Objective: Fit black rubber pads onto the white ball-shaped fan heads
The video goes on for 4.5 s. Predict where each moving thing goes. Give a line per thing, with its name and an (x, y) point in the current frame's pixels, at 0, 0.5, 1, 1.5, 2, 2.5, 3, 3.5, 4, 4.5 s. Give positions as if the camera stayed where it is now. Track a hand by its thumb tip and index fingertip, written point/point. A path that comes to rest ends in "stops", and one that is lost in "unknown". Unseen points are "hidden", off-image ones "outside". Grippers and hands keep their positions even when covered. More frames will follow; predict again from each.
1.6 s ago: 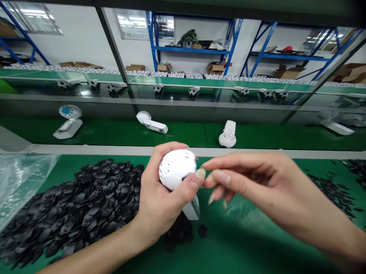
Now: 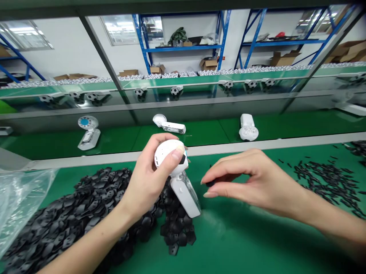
white ball-head handheld fan: (176, 172) (177, 172) (195, 207) (201, 211) (200, 211) (196, 212) (192, 214) (201, 223) (209, 198) (182, 158)
black pentagon rubber pad: (182, 159) (182, 155) (180, 158) (187, 166) (190, 170) (195, 178) (190, 173) (188, 164) (186, 151) (187, 151)
black pentagon rubber pad: (210, 183) (209, 180) (207, 177) (197, 185) (198, 189) (200, 199) (195, 196) (204, 202) (202, 175) hidden
left hand: (183, 145)/(175, 142) (194, 157)/(181, 143) (192, 157)/(190, 162) (201, 163)/(197, 173) (208, 168)/(196, 175) (210, 175)/(199, 183) (207, 172)/(197, 183) (206, 165)/(205, 182) (203, 147)/(194, 148) (203, 153)/(186, 139)
right hand: (202, 192)/(203, 190) (208, 183)/(208, 189) (205, 179)/(208, 183) (199, 185)/(195, 189) (190, 196)/(204, 191) (191, 212)/(216, 188) (190, 200)/(211, 187) (193, 210)/(181, 171) (224, 163)/(209, 147) (201, 242)/(200, 238)

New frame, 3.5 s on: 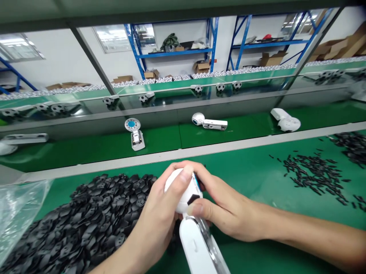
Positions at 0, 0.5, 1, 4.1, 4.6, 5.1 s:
white ball-head handheld fan: (191, 219) (197, 196) (174, 160) hidden hidden (164, 172)
black pentagon rubber pad: (179, 166) (175, 154) (179, 153) hidden hidden hidden
black pentagon rubber pad: (193, 199) (190, 174) hidden hidden hidden hidden
left hand: (194, 165)/(196, 181) (189, 149)/(184, 150) (192, 155)/(177, 142) unknown
right hand: (182, 207)/(172, 173) (207, 162)/(195, 148) (198, 242)/(197, 238) unknown

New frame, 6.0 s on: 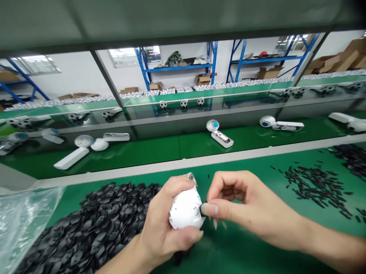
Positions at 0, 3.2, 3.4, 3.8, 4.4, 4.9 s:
white ball-head handheld fan: (186, 207) hidden (186, 187) (191, 190) (188, 191) (182, 188)
black pentagon rubber pad: (203, 210) hidden hidden (200, 201) (198, 202) hidden

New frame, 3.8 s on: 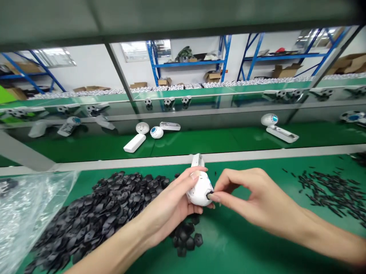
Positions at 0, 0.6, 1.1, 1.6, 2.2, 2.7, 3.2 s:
white ball-head handheld fan: (200, 183) (196, 184) (191, 181) (191, 179) (197, 189) (188, 176) (190, 173)
black pentagon rubber pad: (210, 195) (207, 197) hidden hidden (202, 202) (194, 188) (188, 178)
left hand: (201, 170)/(209, 173) (224, 199)/(204, 175) (215, 185)/(199, 177) (209, 181)/(198, 173) (221, 203)/(206, 185) (201, 172)/(196, 171) (182, 162)/(197, 168)
right hand: (212, 196)/(218, 205) (211, 197)/(211, 209) (214, 196)/(204, 192) (207, 197)/(199, 168) (200, 227)/(193, 173) (205, 241)/(208, 238) (204, 241)/(199, 244)

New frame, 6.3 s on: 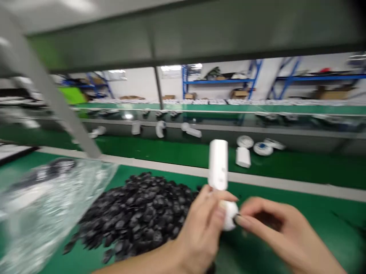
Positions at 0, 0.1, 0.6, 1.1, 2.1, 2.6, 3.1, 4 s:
white ball-head handheld fan: (221, 186) (216, 185) (204, 184) (204, 181) (199, 162) (212, 168) (210, 172) (227, 192)
black pentagon rubber pad: (236, 219) (234, 218) (229, 218) (222, 208) (208, 187) hidden hidden hidden
black pentagon rubber pad: hidden hidden hidden hidden (221, 241) (231, 224) (243, 204) hidden
left hand: (222, 206)/(237, 205) (218, 201)/(235, 202) (230, 216)/(225, 202) (231, 209)/(227, 205) (210, 161)/(202, 160) (238, 196)/(229, 181) (241, 213)/(227, 190) (242, 210)/(232, 200)
right hand: (234, 223)/(243, 231) (234, 217)/(239, 227) (233, 221)/(232, 222) (242, 220)/(232, 194) (223, 245)/(219, 237) (222, 234)/(223, 243) (246, 206)/(237, 204) (245, 235)/(238, 216)

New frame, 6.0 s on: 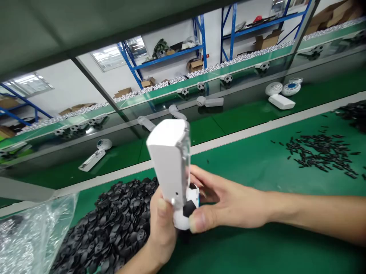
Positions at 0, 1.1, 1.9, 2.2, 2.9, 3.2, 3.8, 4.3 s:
white ball-head handheld fan: (174, 177) (163, 168) (162, 139) stops
white ball-head handheld fan: (95, 155) (95, 155) (122, 145) (124, 148) (148, 148) (157, 153) (157, 163) (172, 164)
black pentagon rubber pad: (189, 208) (156, 186) hidden hidden hidden hidden hidden hidden
right hand: (187, 239)/(171, 174) (186, 194)/(182, 182) (196, 180)/(198, 190) (195, 186)/(195, 189) (190, 182)/(193, 179) (188, 194)/(187, 193) (249, 149)/(247, 153) (281, 126)/(276, 127)

